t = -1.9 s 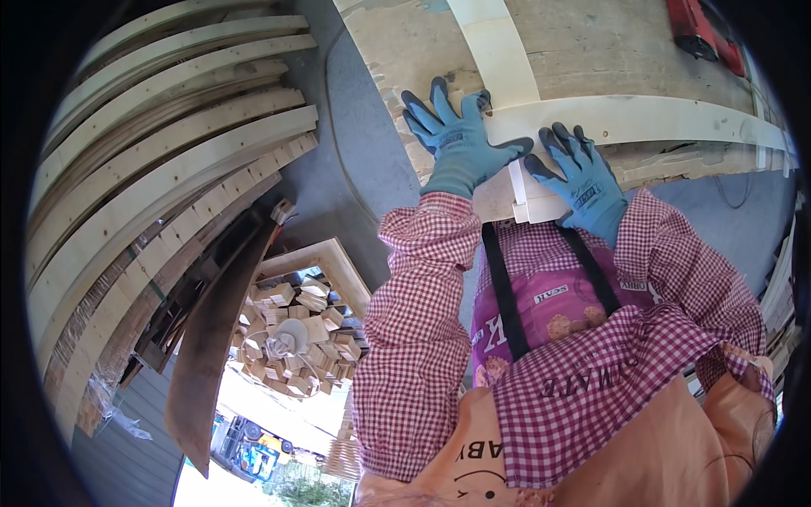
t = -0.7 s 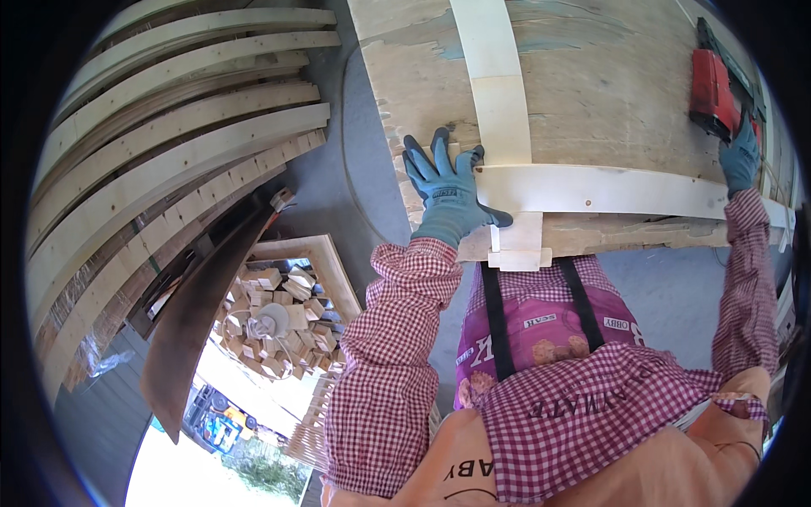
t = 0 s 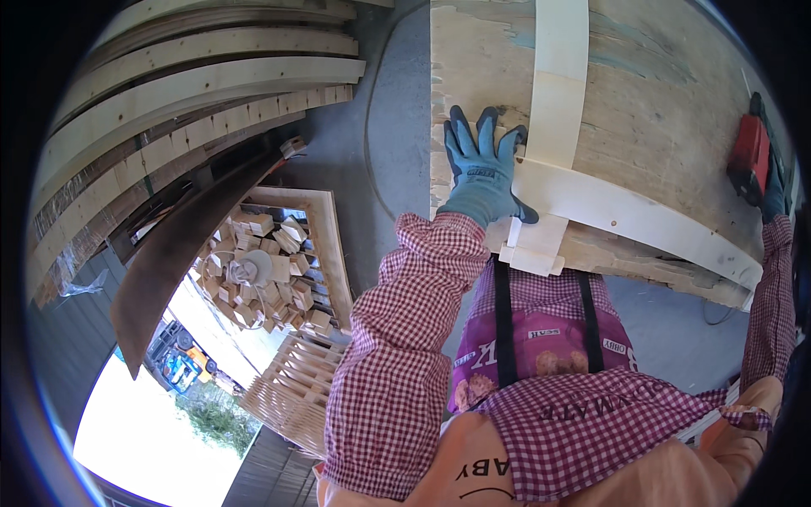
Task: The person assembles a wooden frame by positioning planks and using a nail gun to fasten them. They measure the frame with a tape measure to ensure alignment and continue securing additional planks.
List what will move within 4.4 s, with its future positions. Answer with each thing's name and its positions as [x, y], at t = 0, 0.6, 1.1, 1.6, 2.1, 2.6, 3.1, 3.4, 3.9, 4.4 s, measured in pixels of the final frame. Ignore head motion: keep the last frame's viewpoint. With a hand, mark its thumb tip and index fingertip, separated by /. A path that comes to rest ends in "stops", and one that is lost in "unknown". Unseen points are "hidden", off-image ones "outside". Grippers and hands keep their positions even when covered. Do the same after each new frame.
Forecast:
red pneumatic nail gun: [751, 152] [723, 209] [644, 217] [636, 233] [642, 241] [643, 263] [623, 311] [619, 307] [621, 356] [634, 383]
stack of thin plywood shims: [531, 261] [531, 261] [531, 261] [531, 261] [531, 261] [531, 261] [531, 261] [531, 261] [483, 231] [462, 203]
right hand: [764, 166]/[769, 147] [723, 294]/[721, 269] [643, 267]/[642, 271] [629, 318]/[634, 295] [627, 313]/[630, 295] [622, 332]/[627, 298] [619, 340]/[623, 308] [613, 330]/[613, 307] [592, 379]/[621, 356] [614, 394]/[623, 386]

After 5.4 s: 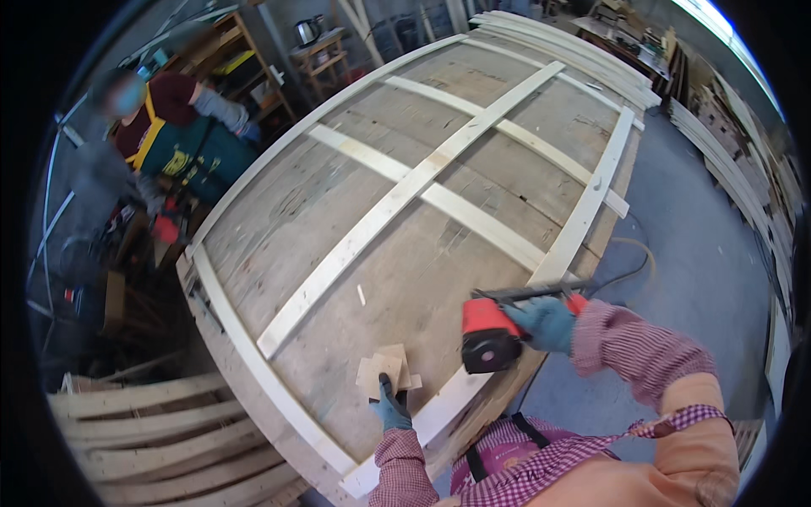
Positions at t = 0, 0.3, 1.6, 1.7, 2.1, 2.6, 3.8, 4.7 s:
red pneumatic nail gun: [492, 330] [487, 309] [503, 288] stops
tape measure with green blade: hidden hidden hidden hidden hidden [704, 85] [639, 85] [698, 107]
left hand: [388, 375]/[379, 375] [388, 397]/[371, 402] [785, 251]/[789, 254] [784, 235]/[788, 238] [775, 190]/[778, 192] [737, 142]/[737, 142] [634, 93]/[626, 85] [689, 122]/[685, 123]
right hand: [527, 330]/[509, 311] [507, 308]/[487, 304] [713, 311]/[711, 312] [712, 333]/[711, 335] [722, 329]/[720, 332] [725, 209]/[724, 213] [686, 112]/[684, 112] [697, 115]/[694, 115]

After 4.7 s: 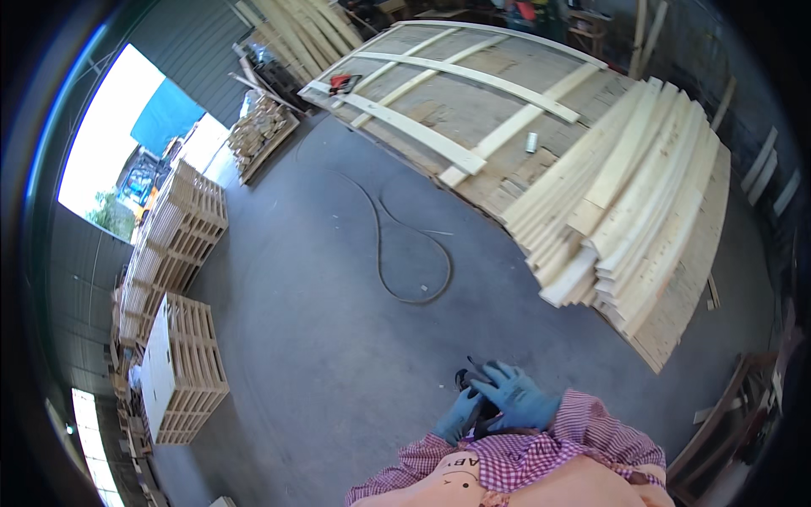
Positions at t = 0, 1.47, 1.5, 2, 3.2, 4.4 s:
tape measure with green blade: [471, 380] [384, 103] [383, 99] [383, 73] [419, 64] [408, 65]
long pale plank with a dark knot: [437, 66] [437, 66] [437, 66] [437, 66] [411, 66] [437, 68]
left hand: [487, 387]/[497, 384] [386, 140]/[400, 139] [386, 134]/[399, 133] [395, 92]/[403, 92] [425, 68]/[429, 72] [398, 99]/[404, 102]
right hand: [486, 425]/[474, 379] [461, 136]/[476, 123] [465, 134]/[480, 121] [493, 114]/[507, 104] [506, 109]/[513, 93] [501, 89]/[510, 81]

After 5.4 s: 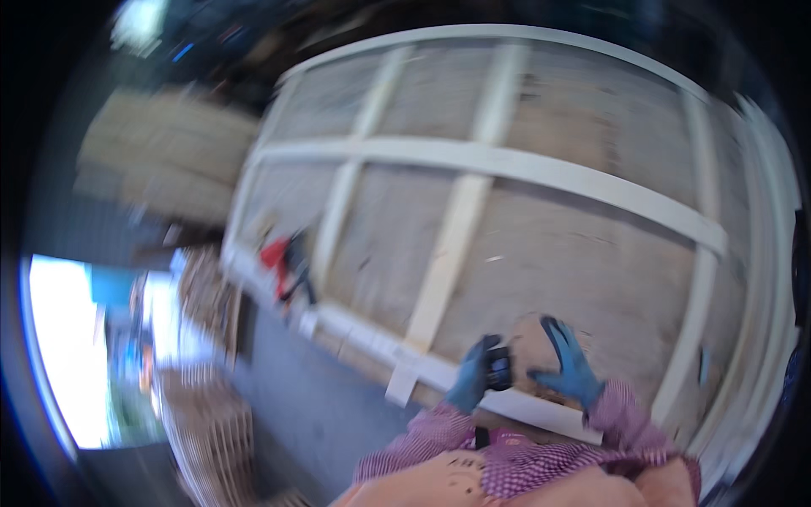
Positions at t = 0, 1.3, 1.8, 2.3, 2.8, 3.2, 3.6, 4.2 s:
stack of thin plywood shims: [264, 229] [264, 229] [262, 231] [336, 291] [493, 441] [597, 406] [675, 380] [728, 251]
tape measure with green blade: [498, 366] [396, 259] [396, 275] [336, 331] [505, 485] [616, 490] [683, 428] [740, 272]
long pale plank with a dark knot: [424, 152] [424, 152] [424, 152] [424, 152] [424, 152] [424, 152] [424, 152] [440, 168]
left hand: [487, 337]/[498, 339] [269, 240]/[250, 246] [272, 233]/[248, 238] [345, 319]/[313, 277] [474, 449]/[477, 416] [588, 428]/[594, 414] [657, 416]/[661, 391] [677, 247]/[686, 211]
right hand: [532, 372]/[539, 325] [390, 268]/[397, 253] [392, 281]/[399, 262] [340, 319]/[344, 311] [497, 488]/[503, 467] [631, 487]/[628, 463] [696, 420]/[685, 404] [740, 256]/[732, 263]

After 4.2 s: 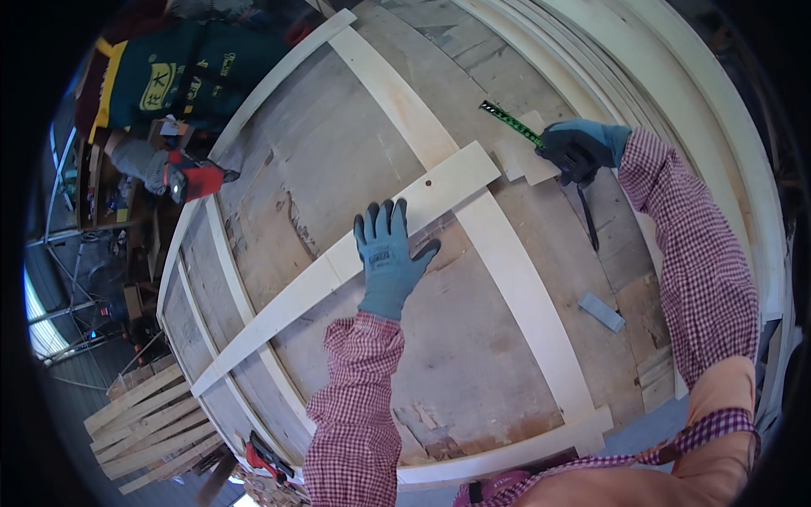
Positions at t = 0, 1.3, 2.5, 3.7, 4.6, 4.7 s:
stack of thin plywood shims: [525, 150] [511, 140] stops
tape measure with green blade: [566, 155] [557, 145] [532, 122] [535, 119] [536, 467] [543, 492]
long pale plank with a dark knot: [260, 332] [280, 302] [282, 319] [275, 324] [241, 342] [241, 342]
left hand: [433, 244]/[400, 201] [450, 209]/[419, 170] [465, 214]/[431, 178] [454, 205]/[428, 167] [411, 374]/[454, 365] [298, 367]/[346, 352]
right hand: [544, 140]/[545, 155] [522, 126]/[526, 126] [514, 132]/[516, 124] [514, 126]/[515, 122] [526, 471]/[525, 432] [542, 479]/[542, 449]

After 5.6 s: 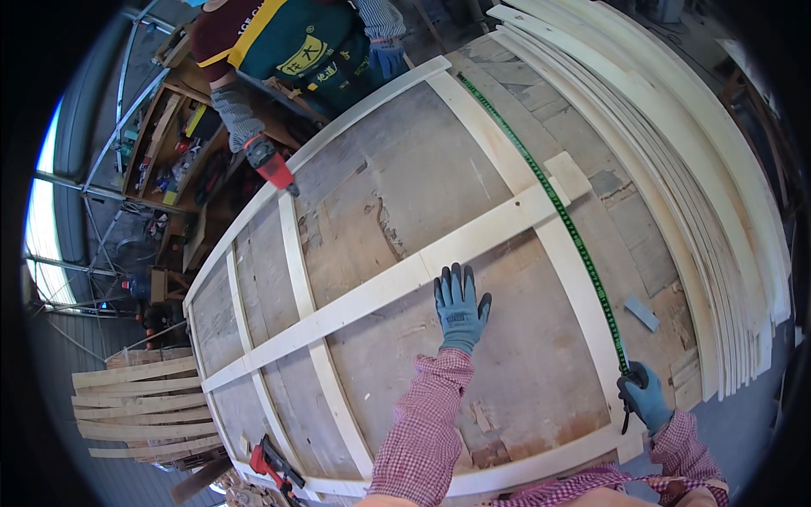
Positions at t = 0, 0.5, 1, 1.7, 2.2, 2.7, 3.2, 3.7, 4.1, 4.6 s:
tape measure with green blade: [632, 380] [603, 319] [606, 307] [607, 300] stops
long pale plank with a dark knot: [291, 340] [291, 343] [291, 339] [306, 337] [310, 335] [310, 333] [309, 333] [305, 335] [302, 337] [299, 338]
left hand: [488, 296]/[466, 268] [482, 284]/[458, 256] [483, 285]/[458, 255] [476, 284]/[454, 257] [472, 280]/[450, 256] [460, 271]/[441, 233] [459, 271]/[440, 231] [462, 272]/[442, 232] stops
right hand: [622, 383]/[626, 369] [589, 318]/[594, 309] [591, 308]/[597, 300] [590, 302]/[603, 291] [589, 304]/[601, 293] [589, 306]/[600, 294] [590, 307]/[600, 293] stops

